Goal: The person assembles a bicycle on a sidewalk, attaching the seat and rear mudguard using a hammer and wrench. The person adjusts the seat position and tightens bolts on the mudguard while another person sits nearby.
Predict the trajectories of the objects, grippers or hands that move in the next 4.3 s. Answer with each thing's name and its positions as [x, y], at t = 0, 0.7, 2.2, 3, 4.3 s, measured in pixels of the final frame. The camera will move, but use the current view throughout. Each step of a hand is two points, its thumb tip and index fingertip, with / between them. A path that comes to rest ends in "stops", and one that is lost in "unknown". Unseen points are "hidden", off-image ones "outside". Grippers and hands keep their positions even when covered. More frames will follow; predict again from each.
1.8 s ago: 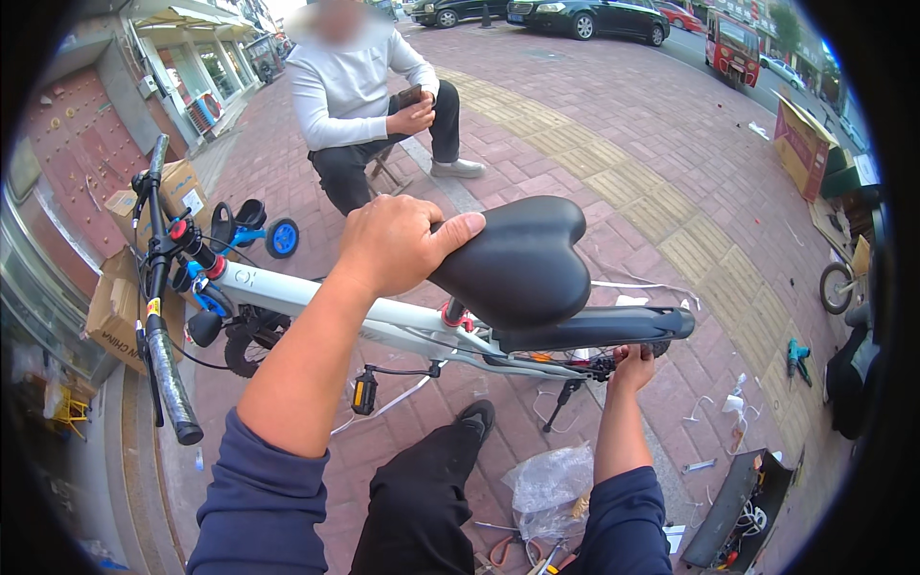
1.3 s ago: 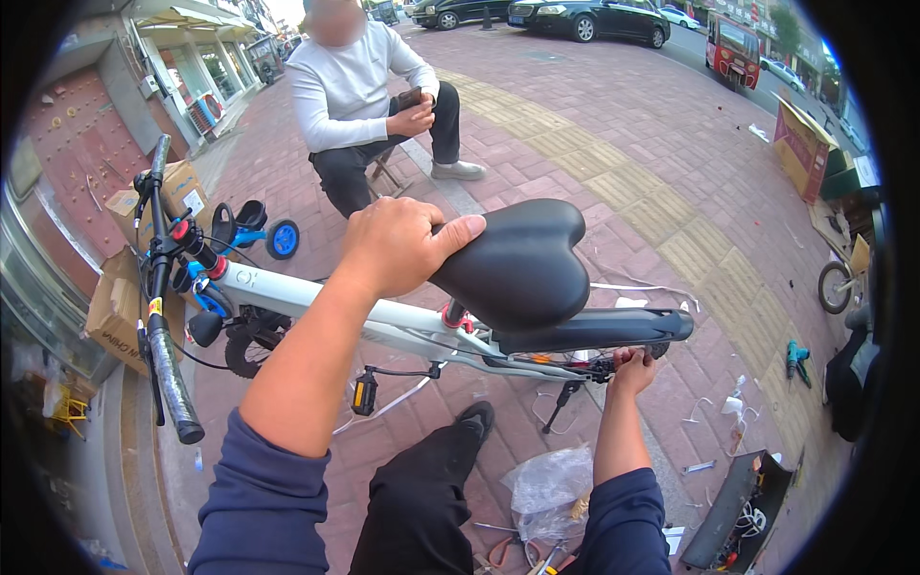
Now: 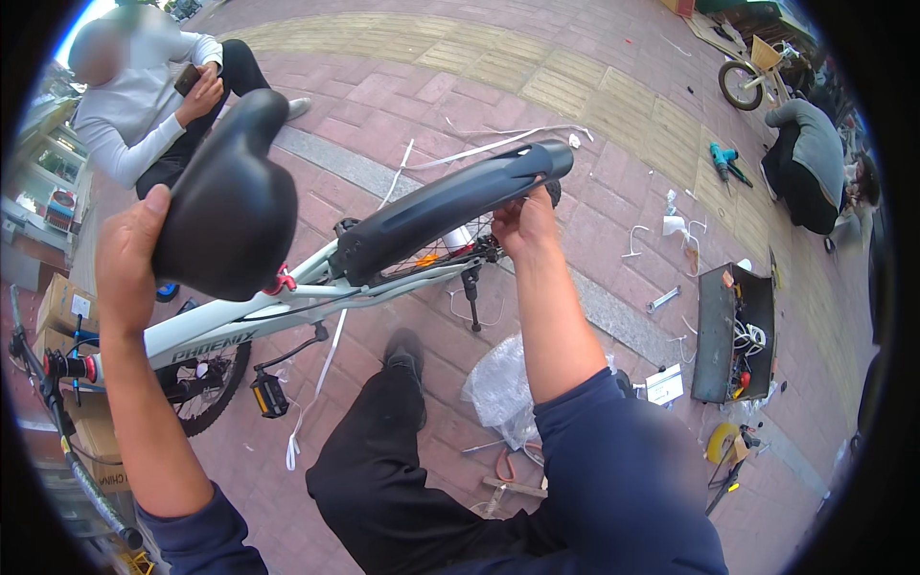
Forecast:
clear plastic wrapping: [503, 391] [503, 391] [587, 351] [479, 335] [570, 379]
left hand: [152, 185]/[177, 225] [196, 181]/[201, 205] [179, 303]/[177, 281] [199, 337]/[167, 262] [542, 388]/[507, 317]
right hand: [535, 165]/[512, 185] [542, 245]/[547, 255] [598, 348]/[609, 331] [496, 329]/[494, 327] [573, 371]/[560, 338]

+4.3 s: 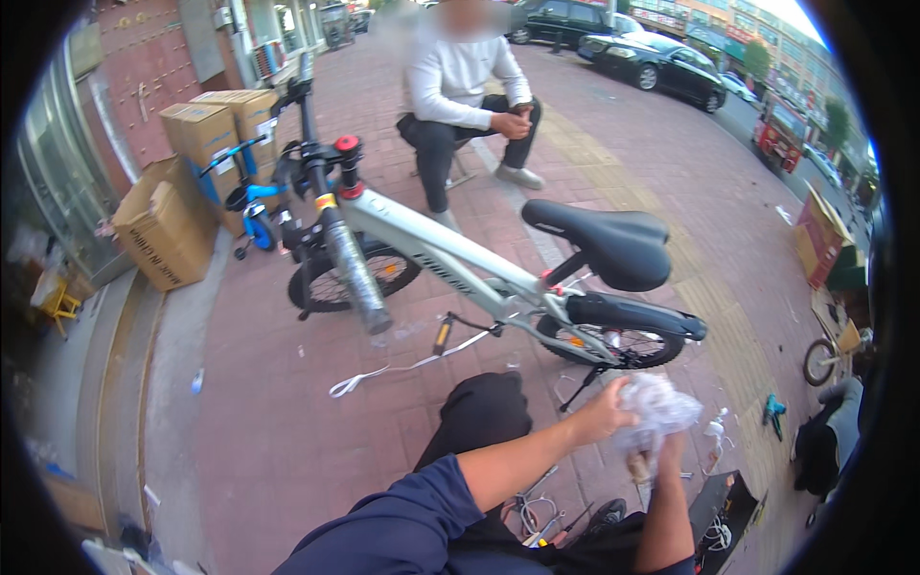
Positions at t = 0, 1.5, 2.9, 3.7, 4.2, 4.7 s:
clear plastic wrapping: [657, 414] [580, 463] [590, 512] [112, 147] [181, 214] hidden
left hand: [633, 422]/[628, 381] [579, 472]/[588, 436] [585, 512]/[611, 487] [217, 237]/[198, 215] [417, 440]/[414, 424] [337, 252]/[370, 261]
right hand: [654, 418]/[653, 402] [571, 481]/[573, 463] [657, 436]/[662, 415] [656, 439]/[660, 424] [647, 449]/[652, 433] [624, 448]/[630, 432]

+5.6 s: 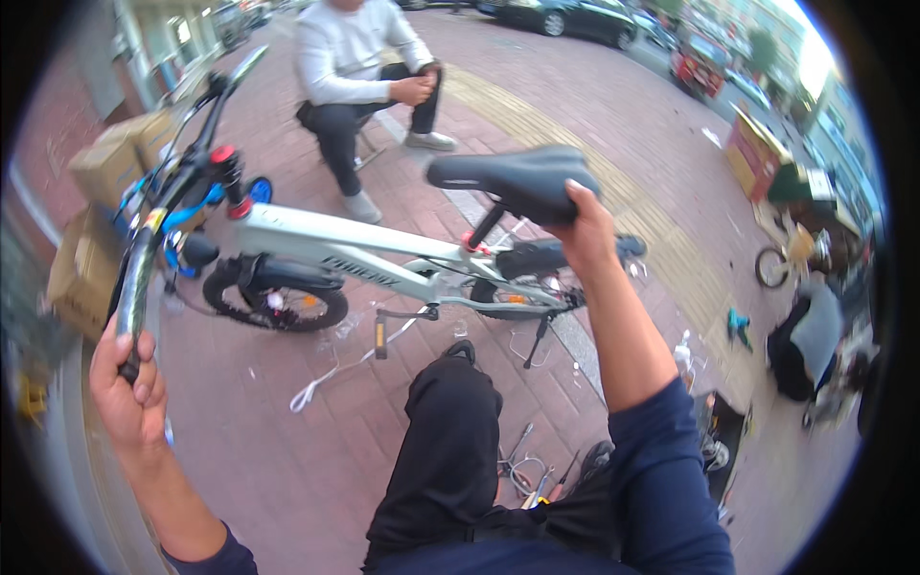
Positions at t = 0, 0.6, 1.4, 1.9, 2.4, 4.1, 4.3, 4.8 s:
pale grey bicycle with black saddle: [410, 266] [431, 276] [546, 276] [569, 288] [571, 290] [546, 323] [568, 310] [549, 312]
left hand: [120, 334]/[132, 298] [174, 328]/[206, 268] [335, 165]/[381, 170] [307, 158]/[286, 124] [292, 151]/[268, 143] unknown
right hand: [573, 182]/[557, 179] [650, 210]/[637, 209] [737, 275]/[728, 273] [733, 284]/[712, 286] [647, 375]/[634, 381] [564, 426]/[564, 427] [529, 413]/[526, 412] [509, 461]/[519, 461]

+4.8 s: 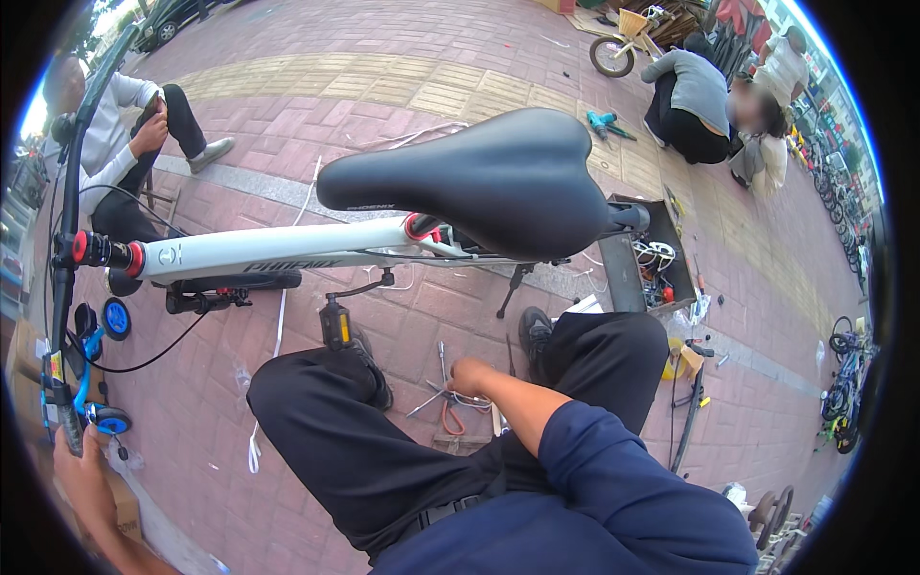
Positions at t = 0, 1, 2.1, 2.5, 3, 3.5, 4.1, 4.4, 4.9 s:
pale grey bicycle with black saddle: [352, 244] [357, 253] [255, 243] [221, 274] [203, 296] stops
left hand: [83, 427]/[74, 419] [76, 443]/[53, 419] [64, 326]/[69, 318] [57, 384]/[58, 373] [241, 403]/[210, 370] unknown
right hand: [445, 390]/[456, 382] [325, 348]/[342, 337] [405, 99]/[402, 119] [277, 161]/[295, 172] [238, 222]/[271, 223] [470, 304]/[485, 298] [488, 381]/[500, 380] [455, 374]/[465, 370] [452, 409]/[466, 402]

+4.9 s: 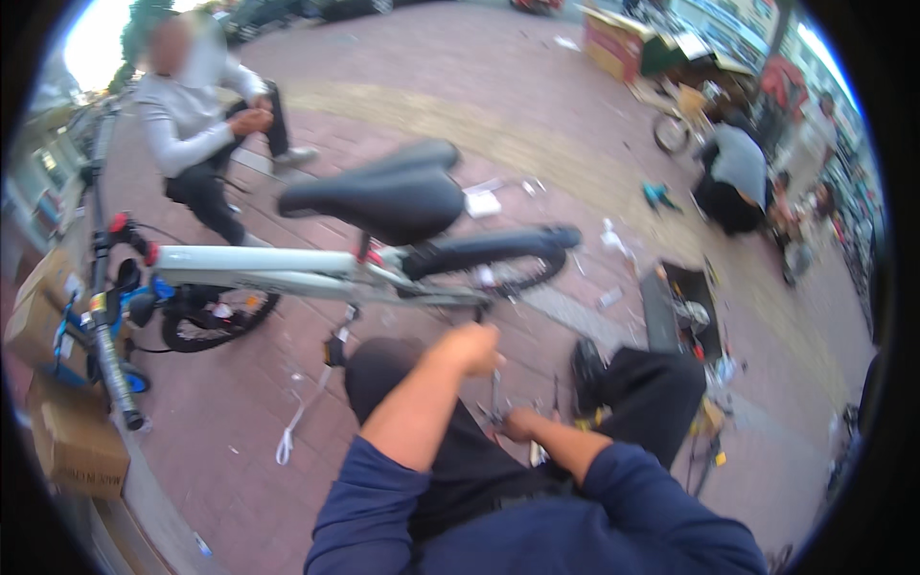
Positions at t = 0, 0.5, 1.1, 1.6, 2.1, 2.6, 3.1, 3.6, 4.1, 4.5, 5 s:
left hand: [498, 360]/[485, 345] [518, 367]/[515, 332] [520, 361]/[520, 324] [506, 373]/[506, 339] [495, 373]/[494, 344] [542, 322]/[520, 282] [282, 315]/[313, 304] [293, 324]/[320, 326] [303, 321]/[326, 326] [306, 320]/[326, 328] [311, 324]/[327, 327]
right hand: [497, 434]/[509, 431] [484, 412]/[490, 415] [617, 282]/[621, 281] [605, 470]/[606, 474] [571, 456]/[574, 460] [585, 452]/[588, 452] [590, 262]/[541, 267] [522, 280]/[512, 301] [520, 282]/[512, 301] unknown

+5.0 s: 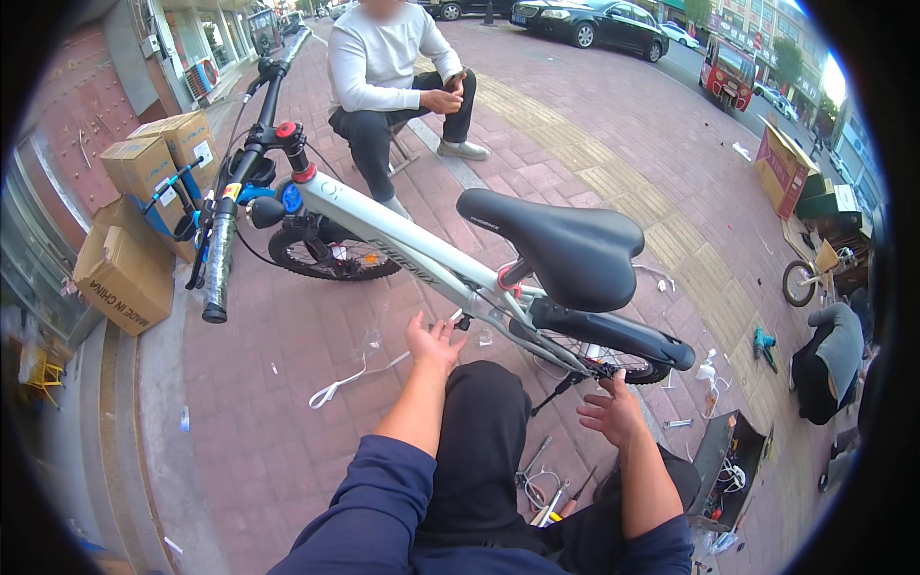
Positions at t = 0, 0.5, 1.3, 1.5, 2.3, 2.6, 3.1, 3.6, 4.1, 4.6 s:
left hand: [418, 311]/[428, 320] [423, 309]/[429, 317] [565, 295]/[564, 297] [614, 352]/[606, 339] [593, 423]/[589, 411] [523, 302]/[511, 303] [488, 269]/[492, 268] [488, 267]/[488, 268] [491, 269]/[490, 272] [496, 276]/[495, 283]
right hand: [621, 369]/[601, 381] [624, 369]/[603, 380] [627, 372]/[609, 380] [610, 381]/[601, 381] [569, 434]/[568, 422] [568, 430]/[579, 415] [565, 430]/[576, 414] stops

